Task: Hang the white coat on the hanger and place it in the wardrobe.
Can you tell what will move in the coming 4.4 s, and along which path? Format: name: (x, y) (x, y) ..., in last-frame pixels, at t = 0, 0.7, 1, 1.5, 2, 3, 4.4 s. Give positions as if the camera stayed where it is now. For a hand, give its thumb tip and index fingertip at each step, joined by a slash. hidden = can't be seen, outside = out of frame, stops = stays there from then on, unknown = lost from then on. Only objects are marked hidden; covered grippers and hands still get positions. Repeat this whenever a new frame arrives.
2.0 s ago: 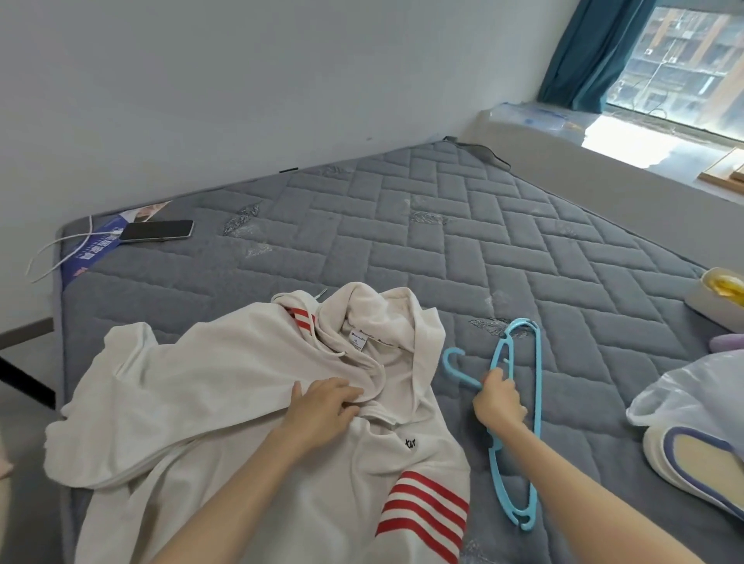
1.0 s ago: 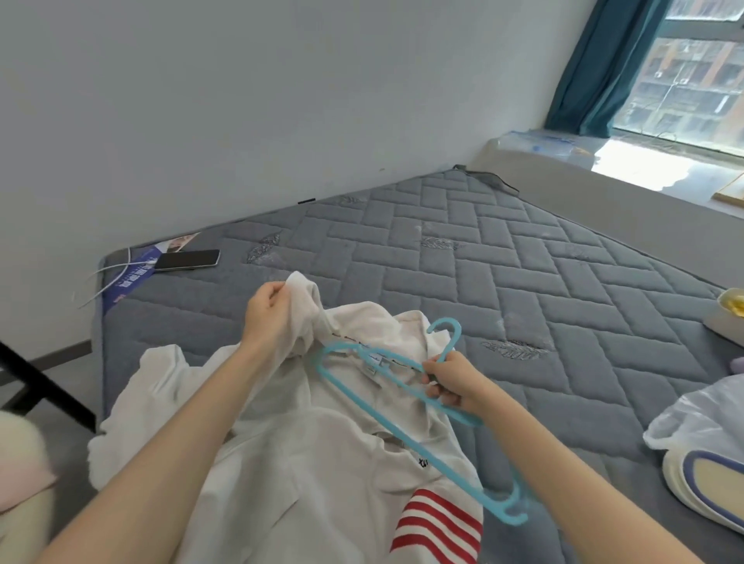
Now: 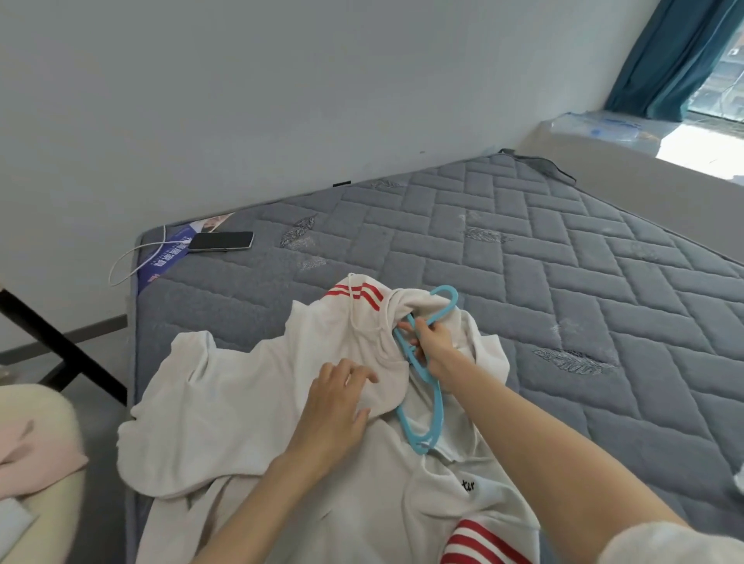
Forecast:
white hooded jacket with red stripes: (325, 448) (330, 455) (334, 459) (330, 470) (320, 472) (312, 466) (264, 479)
light blue plastic hanger: (413, 361) (403, 364) (419, 365) (423, 378) (401, 379) stops
left hand: (370, 402)/(378, 374) (419, 494)/(404, 490) (385, 391)/(384, 387) (348, 401)/(353, 378) (140, 520)/(148, 501) outside/(157, 541) (109, 502)/(120, 500)
right hand: (420, 319)/(413, 330) (404, 350)/(404, 357) (422, 383)/(430, 385) (398, 357)/(408, 357) (222, 423)/(224, 424) (239, 447)/(248, 453) (118, 476)/(130, 475)

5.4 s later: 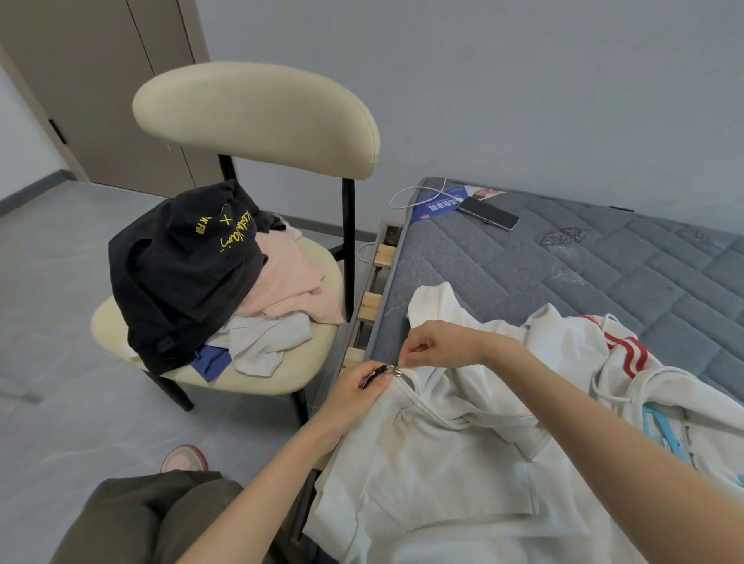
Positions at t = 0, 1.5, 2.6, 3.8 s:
white hooded jacket with red stripes: (506, 442) (508, 454) (506, 454) (533, 474)
left hand: (388, 372)/(397, 370) (392, 384)/(402, 380) (381, 383)/(377, 402) (391, 367)/(374, 389)
right hand: (398, 362)/(402, 368) (396, 367)/(412, 372) (397, 382)/(385, 366) (418, 391)/(414, 396)

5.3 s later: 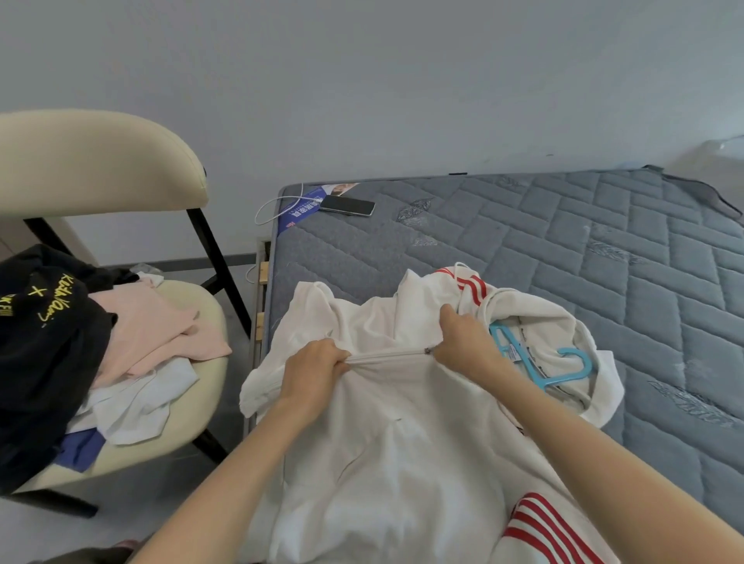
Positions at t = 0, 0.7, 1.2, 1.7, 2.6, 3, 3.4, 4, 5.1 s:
white hooded jacket with red stripes: (401, 419) (431, 428) (428, 418) (419, 411) (411, 412) (452, 369) (341, 265) hidden hidden
light blue plastic hanger: (525, 364) (525, 364) (524, 368) (522, 372) (534, 343) (513, 231) outside hidden hidden
left hand: (345, 356)/(341, 368) (454, 365)/(440, 370) (420, 377)/(408, 387) (409, 377)/(398, 389) (365, 365)/(361, 357) (416, 295)/(404, 252) (183, 102)/(76, 44) unknown
right hand: (437, 341)/(445, 326) (490, 346)/(491, 341) (551, 354)/(557, 354) (529, 388)/(547, 385) (547, 338)/(562, 341) (533, 188)/(525, 204) outside unknown

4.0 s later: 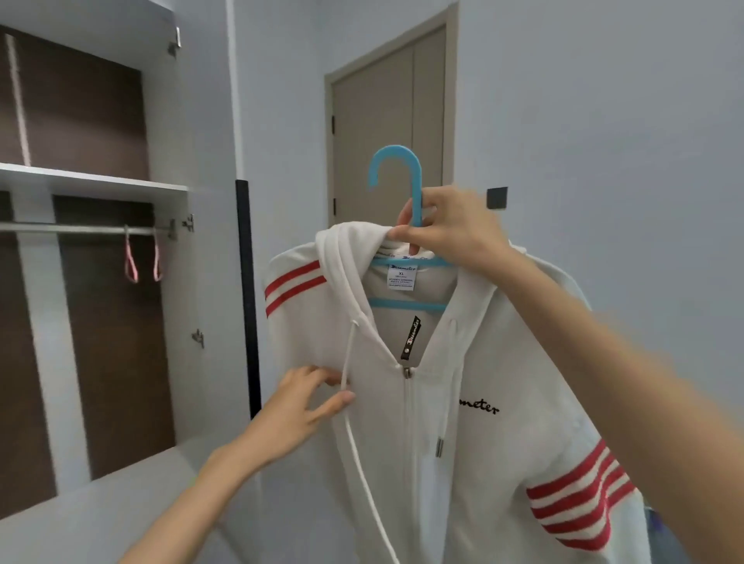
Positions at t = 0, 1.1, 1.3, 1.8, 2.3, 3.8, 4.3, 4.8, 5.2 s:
white hooded jacket with red stripes: (424, 430) outside outside outside outside outside outside outside outside
light blue plastic hanger: (413, 270) outside (8, 424) (78, 417) (69, 427) outside (40, 415) (31, 399) (23, 405)
left hand: (349, 393)/(353, 383) outside outside outside (28, 411)/(7, 408) outside outside outside outside
right hand: (388, 231)/(402, 231) outside outside/(9, 373) (40, 377)/(79, 371) (93, 361)/(95, 354) (183, 355)/(184, 366) (215, 352)/(215, 356) (204, 361)/(203, 364) (193, 328)/(150, 335)

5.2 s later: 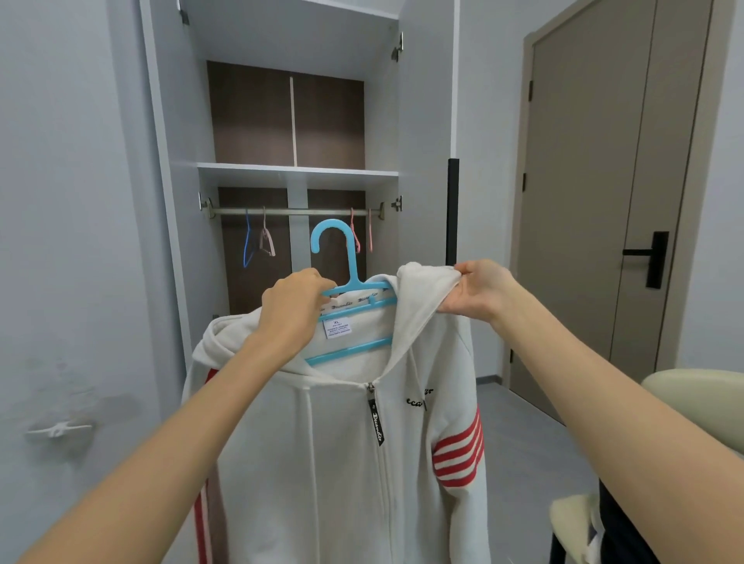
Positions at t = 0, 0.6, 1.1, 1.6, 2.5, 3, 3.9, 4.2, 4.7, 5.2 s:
white hooded jacket with red stripes: (343, 436) (354, 438) (340, 441) (339, 452) (374, 467) (384, 474) (365, 467) (366, 465) (366, 465) (364, 474)
light blue plastic hanger: (355, 310) (356, 310) (360, 324) (360, 323) (394, 332) (397, 348) (384, 341) (380, 343) (376, 339) (378, 347)
left hand: (337, 300)/(335, 275) (336, 296)/(332, 274) (341, 312)/(339, 289) (338, 305)/(338, 288) (321, 314)/(298, 303) (364, 323)/(341, 335) (356, 333)/(353, 314) (352, 339)/(349, 322) stops
right hand: (451, 273)/(421, 275) (451, 269)/(442, 271) (447, 254)/(438, 264) (428, 272)/(424, 272) (396, 300)/(399, 316) (399, 316)/(406, 329) (466, 329)/(476, 342) (468, 302)/(467, 306) (493, 332)/(493, 323) (479, 325)/(472, 318)

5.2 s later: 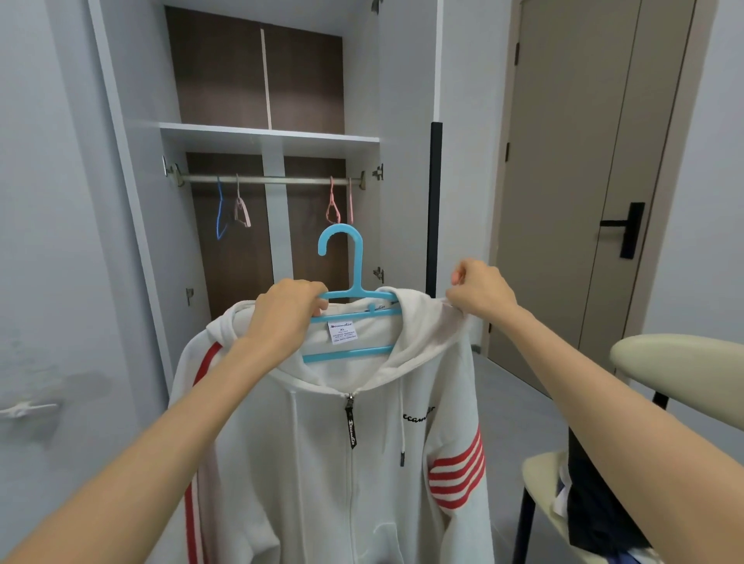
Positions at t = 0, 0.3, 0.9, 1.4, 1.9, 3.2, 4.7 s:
white hooded jacket with red stripes: (343, 442) (344, 444) (376, 431) (372, 377) (349, 222) (320, 213) (308, 224)
light blue plastic hanger: (357, 316) (362, 313) (381, 285) (375, 289) (352, 163) (310, 177) (312, 200)
left hand: (328, 311)/(324, 295) (333, 306)/(329, 288) (321, 293)/(310, 255) (334, 290)/(328, 265) (319, 153)/(322, 151) (297, 175)/(298, 171) (297, 195)/(302, 193)
right hand: (460, 292)/(453, 286) (388, 284)/(382, 283) (393, 260)/(390, 258) (383, 271)/(383, 271) (358, 148)/(358, 154) (309, 170)/(309, 172) (313, 196)/(313, 198)

